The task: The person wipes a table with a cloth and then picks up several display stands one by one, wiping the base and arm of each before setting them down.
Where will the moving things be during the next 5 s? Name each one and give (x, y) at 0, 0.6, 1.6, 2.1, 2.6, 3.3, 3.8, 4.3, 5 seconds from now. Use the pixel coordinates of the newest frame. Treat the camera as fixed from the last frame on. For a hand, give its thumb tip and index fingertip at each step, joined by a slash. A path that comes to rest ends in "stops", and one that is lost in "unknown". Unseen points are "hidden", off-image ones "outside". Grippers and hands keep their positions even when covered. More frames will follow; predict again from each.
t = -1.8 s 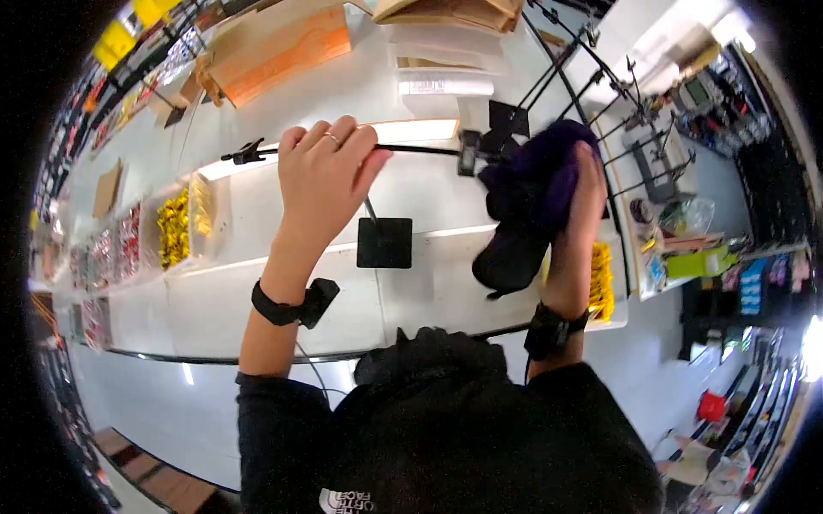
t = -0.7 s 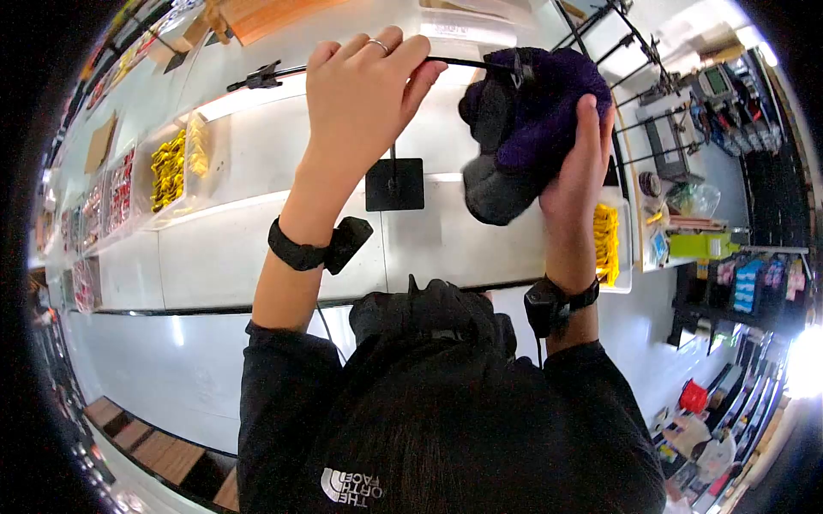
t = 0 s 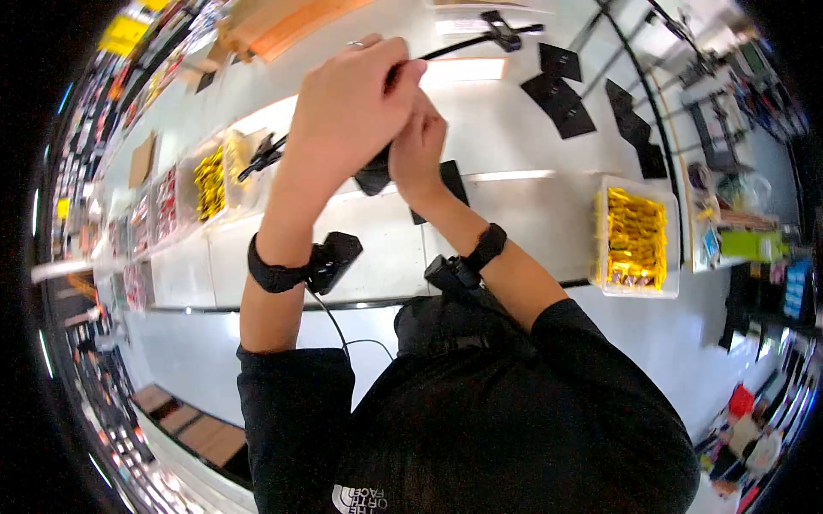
purple and gray cloth: (374, 172) (434, 179) (522, 178) (569, 224) (569, 248) (565, 267) (558, 260) (571, 254) (581, 282)
black T-shaped display stand: (401, 135) (389, 123) (348, 171) (323, 120) (411, 60) (421, 35) (413, 41) stops
black T-shaped display stand: (602, 71) (602, 71) (602, 71) (602, 71) (602, 71) (602, 71) (602, 71) (602, 71) (687, 51)
left hand: (434, 61)/(410, 62) (353, 17)/(328, 36) (202, 109)/(201, 129) (226, 67)/(213, 76) outside outside outside (612, 80)/(611, 56) (666, 63)/(657, 68)
right hand: (424, 90)/(401, 105) (444, 136)/(437, 152) (581, 165)/(559, 158) (616, 222)/(607, 211) (620, 245)/(608, 234) (607, 262)/(592, 259) (600, 254)/(587, 250) (614, 253)/(605, 250) (667, 287)/(686, 255)

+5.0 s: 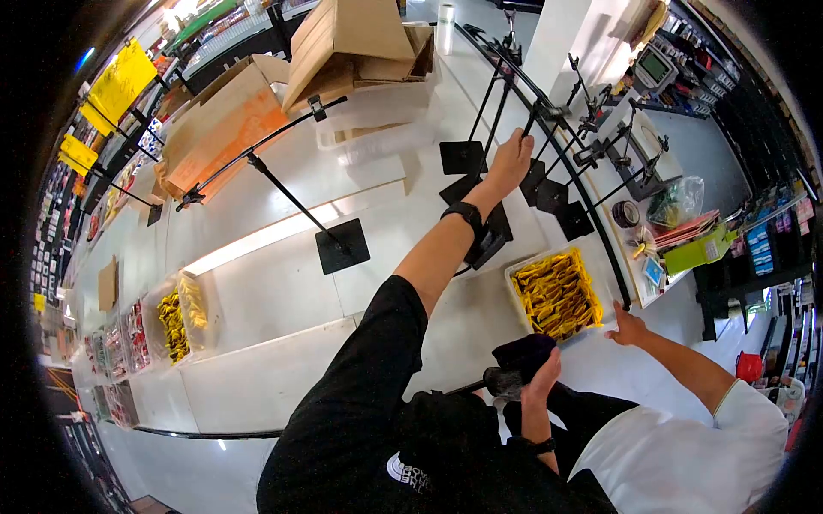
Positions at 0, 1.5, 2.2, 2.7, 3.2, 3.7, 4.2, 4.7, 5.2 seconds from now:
purple and gray cloth: (519, 361) (512, 362) (508, 360) (502, 362) (513, 346) (499, 334) (505, 347) (507, 365) (574, 359)
black T-shaped display stand: (517, 152) (477, 166) (447, 169) (438, 173) (445, 181) (448, 183) (429, 222) (406, 231) (361, 282)
left hand: (533, 135)/(526, 143) (498, 138)/(496, 155) (464, 156)/(456, 179) (456, 167)/(451, 179) (432, 161)/(430, 162) (429, 173)/(430, 179) (428, 205)/(425, 206) (411, 215)/(412, 218) (362, 298)/(363, 297)
right hand: (607, 333)/(618, 295) (563, 327)/(562, 328) (541, 340)/(532, 335) (539, 344)/(532, 340) (534, 340)/(540, 330) (523, 311)/(512, 306) (534, 321)/(525, 316) (541, 345)/(532, 336) (633, 364)/(623, 333)

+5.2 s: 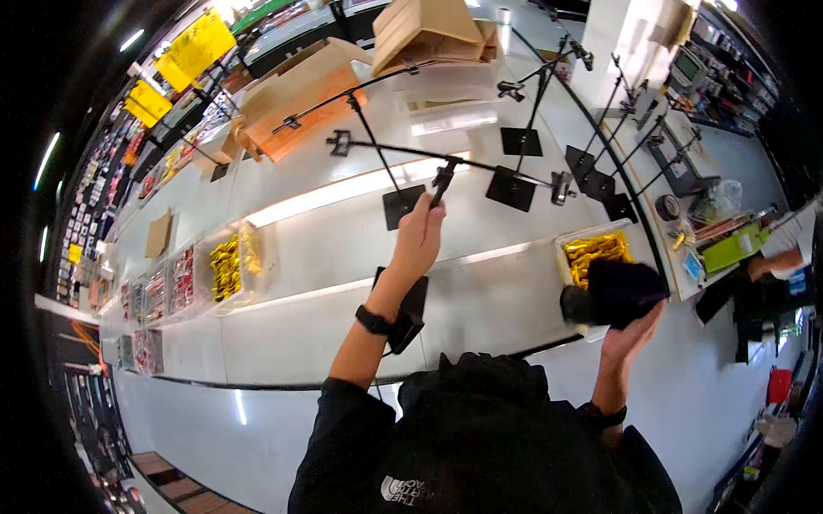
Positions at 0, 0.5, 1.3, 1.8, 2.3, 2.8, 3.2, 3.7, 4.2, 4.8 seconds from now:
purple and gray cloth: (616, 294) (468, 269) (560, 262) (520, 284) (545, 297) (552, 323) (543, 290) (493, 296) (586, 283) (463, 280)
black T-shaped display stand: (423, 229) (398, 313) (356, 315) (396, 317) (392, 311) (400, 329) (367, 303) (432, 308) (433, 298) (431, 316)
left hand: (436, 209)/(435, 213) (430, 292)/(429, 283) (361, 296)/(366, 292) (407, 303)/(408, 297) (397, 296)/(400, 292) (412, 314)/(410, 307) (374, 285)/(380, 279) (444, 276)/(447, 270) (467, 282)/(464, 275) (462, 298)/(465, 285)
right hand: (669, 295)/(658, 272) (458, 282)/(479, 251) (611, 241)/(592, 223) (545, 234)/(536, 230) (594, 266)/(576, 243) (571, 272)/(556, 265) (606, 269)/(580, 249) (523, 272)/(500, 237) (538, 310)/(565, 235) (486, 222)/(460, 215)

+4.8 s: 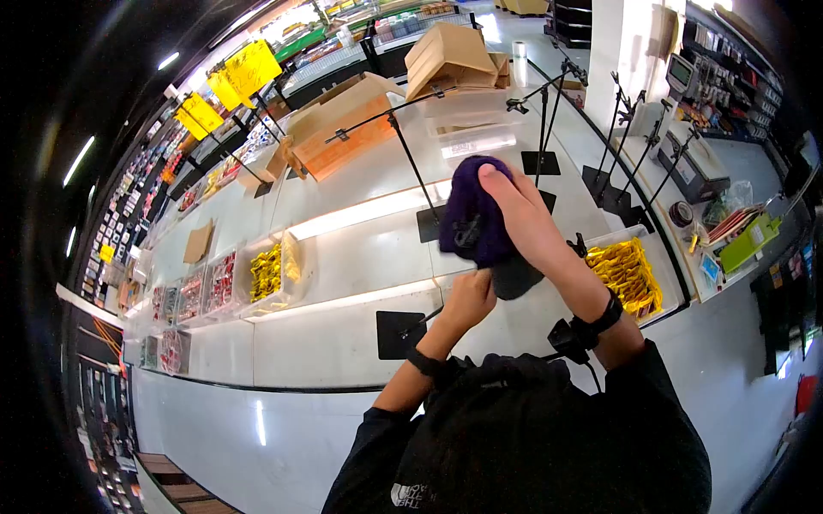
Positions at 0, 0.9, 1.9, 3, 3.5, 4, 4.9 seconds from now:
purple and gray cloth: (478, 221) (540, 215) (637, 258) (613, 215) (646, 215) (625, 247) (590, 291)
black T-shaped display stand: (460, 298) (496, 311) (554, 359) (585, 254) (657, 234) (672, 252) (606, 289)
left hand: (489, 281)/(491, 271) (531, 303)/(530, 294) (569, 333)/(561, 314) (589, 239)/(574, 231) (664, 221)/(607, 180) (649, 177)/(650, 174) (571, 284)/(575, 295)
right hand: (489, 170)/(475, 177) (527, 178)/(535, 174) (631, 224)/(603, 222) (608, 197)/(592, 197) (646, 234)/(637, 214) (623, 263)/(624, 245) (580, 302)/(584, 284)

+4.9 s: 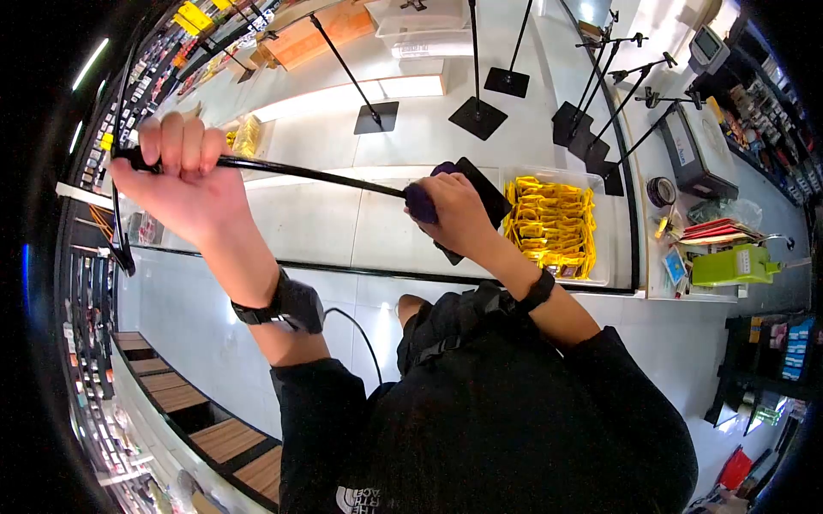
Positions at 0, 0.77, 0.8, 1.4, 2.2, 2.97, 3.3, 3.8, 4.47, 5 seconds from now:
purple and gray cloth: (424, 202) (443, 206) (444, 207) (552, 187) (524, 191) (445, 130) (476, 150) (459, 156) (438, 171) (456, 142)
black T-shaped display stand: (309, 173) (306, 177) (305, 178) (274, 146) (378, 59) (393, 61) (399, 70) (405, 64) stops
left hand: (122, 151)/(162, 158) (116, 166)/(144, 169) (118, 163)/(144, 165) (139, 122)/(180, 128) (338, 24)/(358, 46) (422, 75)/(421, 89) (423, 85)/(419, 99) (421, 78)/(416, 95) stops
right hand: (409, 210)/(416, 191) (457, 176)/(462, 161) (473, 167)/(474, 157) (588, 164)/(576, 153) (539, 148)/(551, 155) (434, 113)/(443, 105) (431, 142)/(433, 135) (439, 148)/(439, 144) (418, 167)/(420, 164) (422, 147)/(422, 142)

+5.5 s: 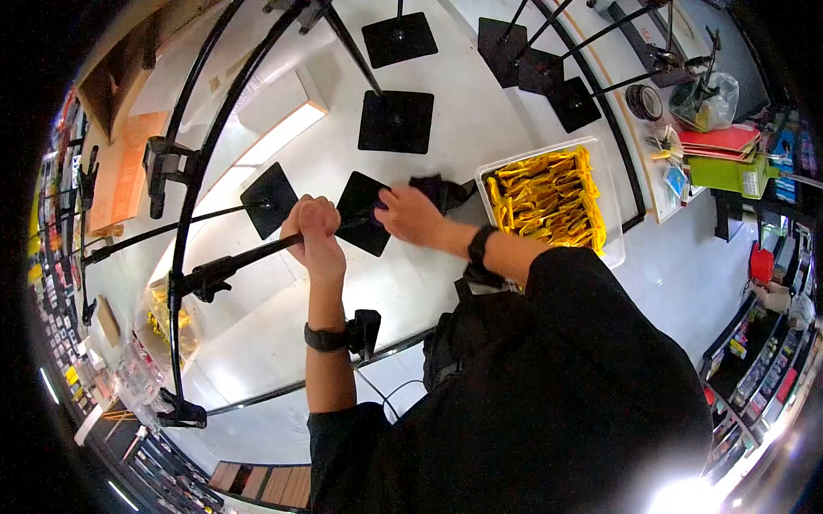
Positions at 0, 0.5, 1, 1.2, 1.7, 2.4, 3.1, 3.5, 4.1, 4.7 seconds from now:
purple and gray cloth: (431, 195) (376, 228) (435, 219) (420, 223) (426, 225) (426, 226) (408, 240) (361, 206) (361, 205) (381, 214)
black T-shaped display stand: (177, 225) (177, 225) (177, 225) (177, 225) (177, 225) (177, 225) (181, 237) (216, 273) (214, 279) (218, 280)
black T-shaped display stand: (283, 243) (285, 244) (283, 243) (245, 282) (157, 355) (146, 305) stops
left hand: (310, 199)/(315, 226) (309, 198)/(316, 225) (304, 198)/(315, 220) (248, 245)/(261, 263) (138, 335)/(155, 346) (137, 285)/(144, 290) (190, 243)/(204, 234) (238, 261)/(254, 249) stops
right hand: (390, 226)/(389, 223) (323, 227)/(326, 215) (406, 222)/(404, 218) (418, 206)/(415, 197) (432, 207)/(424, 194) (427, 204)/(421, 190) (394, 214)/(383, 199) (316, 221)/(307, 216) (311, 213)/(308, 211) (342, 236)/(331, 231)

